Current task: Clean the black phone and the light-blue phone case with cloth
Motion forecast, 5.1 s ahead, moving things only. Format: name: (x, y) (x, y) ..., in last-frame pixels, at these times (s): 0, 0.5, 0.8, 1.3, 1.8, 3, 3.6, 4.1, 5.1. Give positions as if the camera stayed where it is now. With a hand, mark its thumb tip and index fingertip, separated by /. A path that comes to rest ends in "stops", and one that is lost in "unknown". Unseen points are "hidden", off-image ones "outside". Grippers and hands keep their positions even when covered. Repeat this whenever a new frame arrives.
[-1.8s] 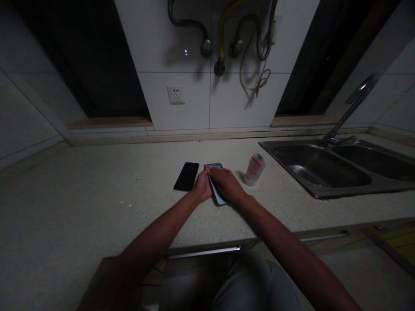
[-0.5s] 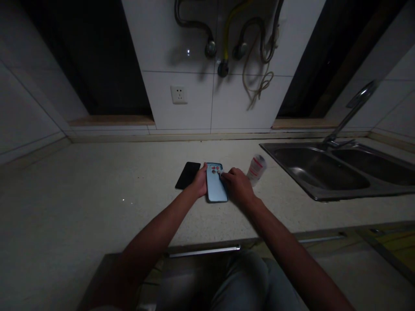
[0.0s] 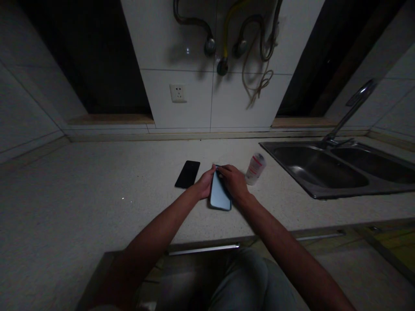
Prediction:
light-blue phone case: (220, 188) (217, 184) (214, 181) (215, 182) (218, 190) (215, 183) (219, 192) (218, 185) (217, 184)
small white cloth: (215, 180) (209, 187) (211, 192) (219, 172) (219, 167) (219, 181) (216, 167) (221, 171) (229, 180)
left hand: (217, 165)/(228, 170) (209, 165)/(223, 168) (205, 163)/(221, 166) (207, 163)/(221, 165) (216, 164)/(227, 170) (207, 165)/(220, 167) (219, 167)/(229, 175) (212, 165)/(225, 169) (220, 169)/(221, 169)
right hand: (223, 174)/(215, 169) (214, 191)/(208, 192) (218, 195)/(215, 202) (223, 180)/(222, 180) (219, 178)/(216, 169) (221, 182)/(219, 184) (221, 175)/(215, 170) (215, 195)/(210, 197) (235, 166)/(235, 161)

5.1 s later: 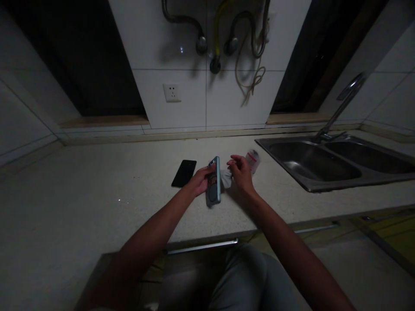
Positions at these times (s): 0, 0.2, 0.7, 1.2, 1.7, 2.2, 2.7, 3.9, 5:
small white cloth: (226, 177) (220, 171) (212, 166) (214, 170) (217, 175) (219, 179) (209, 167) (206, 202) (208, 178)
left hand: (216, 167)/(218, 167) (215, 170)/(215, 167) (206, 161)/(222, 165) (206, 162)/(220, 166) (201, 162)/(214, 164) (204, 161)/(217, 164) (206, 161)/(217, 164) stops
right hand: (230, 163)/(231, 158) (229, 161)/(231, 157) (218, 176)/(210, 169) (213, 185)/(201, 177) (219, 209)/(202, 198) (225, 187)/(216, 180) (213, 170)/(207, 169) (215, 210)/(211, 209) (211, 183)/(209, 182)

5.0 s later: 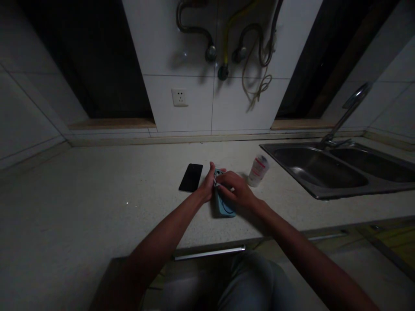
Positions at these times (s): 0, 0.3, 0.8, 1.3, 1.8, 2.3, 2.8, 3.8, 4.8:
black phone with white back: (191, 177) (191, 177) (191, 177) (191, 177) (191, 177) (195, 178) (208, 174) (213, 176) (217, 176)
light-blue phone case: (224, 194) (221, 187) (223, 188) (227, 188) (231, 183) stops
small white cloth: (216, 183) (223, 207) (233, 208) (247, 220) (247, 204) (241, 197) (234, 188) (207, 176) (207, 177)
right hand: (220, 187)/(217, 187) (227, 211)/(225, 209) (232, 212)/(228, 198) (233, 204)/(232, 196) (239, 189)/(240, 191) (236, 182)/(234, 185) (230, 183)/(230, 175) (205, 198)/(201, 186) (207, 198)/(203, 183)

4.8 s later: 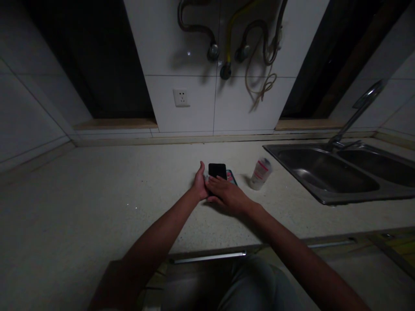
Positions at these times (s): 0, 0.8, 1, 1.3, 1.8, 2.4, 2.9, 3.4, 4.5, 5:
black phone with white back: (218, 178) (220, 187) (220, 182) (211, 178) (212, 179) (211, 182) (210, 185) (218, 193) stops
small white cloth: (208, 179) (221, 162) (208, 177) (214, 184) (223, 174) (230, 167) (229, 170) (227, 167) (224, 169) (211, 174)
left hand: (203, 162)/(224, 169) (207, 163)/(228, 170) (205, 162)/(228, 171) (196, 160)/(217, 163) (213, 163)/(218, 170) unknown
right hand: (208, 201)/(204, 185) (214, 185)/(215, 169) (210, 196)/(204, 186) (222, 193)/(216, 193) (227, 185)/(222, 174) (232, 178)/(234, 162) (235, 175)/(231, 166) (224, 182)/(225, 168) (224, 183)/(221, 175) (215, 199)/(208, 181)

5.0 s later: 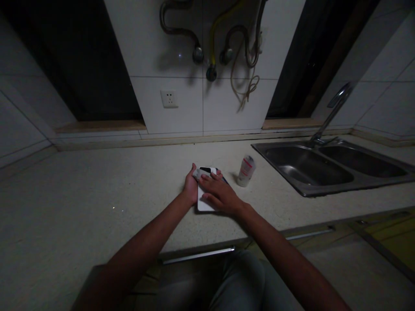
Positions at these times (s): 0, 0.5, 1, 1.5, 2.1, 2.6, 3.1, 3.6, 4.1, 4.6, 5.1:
black phone with white back: (207, 188) (203, 184) (205, 186) (201, 182) (199, 180) (198, 180) (200, 183) (200, 183) (201, 184) (206, 190) (207, 185)
small white cloth: (199, 174) (207, 181) (200, 175) (206, 188) (198, 190) (201, 192) (196, 199) (210, 191) (225, 177) (230, 182) hidden
left hand: (197, 164)/(217, 168) (191, 164)/(209, 164) (196, 165)/(213, 165) (187, 165)/(205, 164) (185, 166)/(201, 163) (184, 166)/(199, 164) (189, 168)/(205, 166) (188, 168)/(203, 167) (198, 161)/(204, 169) (207, 172)/(205, 174) (202, 176)/(202, 170)
right hand: (204, 198)/(197, 181) (214, 185)/(208, 187) (207, 195)/(198, 183) (216, 186)/(211, 192) (208, 199)/(200, 198) (209, 197)/(204, 192) (205, 203)/(199, 200) (213, 188)/(211, 187) (230, 176)/(229, 168) (229, 183)/(228, 181) (222, 190)/(220, 189)

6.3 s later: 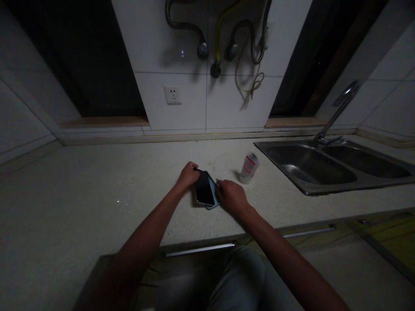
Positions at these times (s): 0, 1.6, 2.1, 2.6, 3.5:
black phone with white back: (205, 187) (207, 179) (209, 177) (216, 172) (206, 181)
light-blue phone case: (213, 191) (207, 184) (208, 181) (213, 177) (204, 185)
left hand: (198, 174)/(198, 167) (202, 163)/(203, 165) (202, 161)/(204, 162) (215, 179)/(211, 180) (208, 168)/(201, 167)
right hand: (217, 189)/(216, 186) (216, 181)/(214, 179) (214, 187)/(213, 182) (219, 179)/(219, 178) (212, 186)/(210, 184)

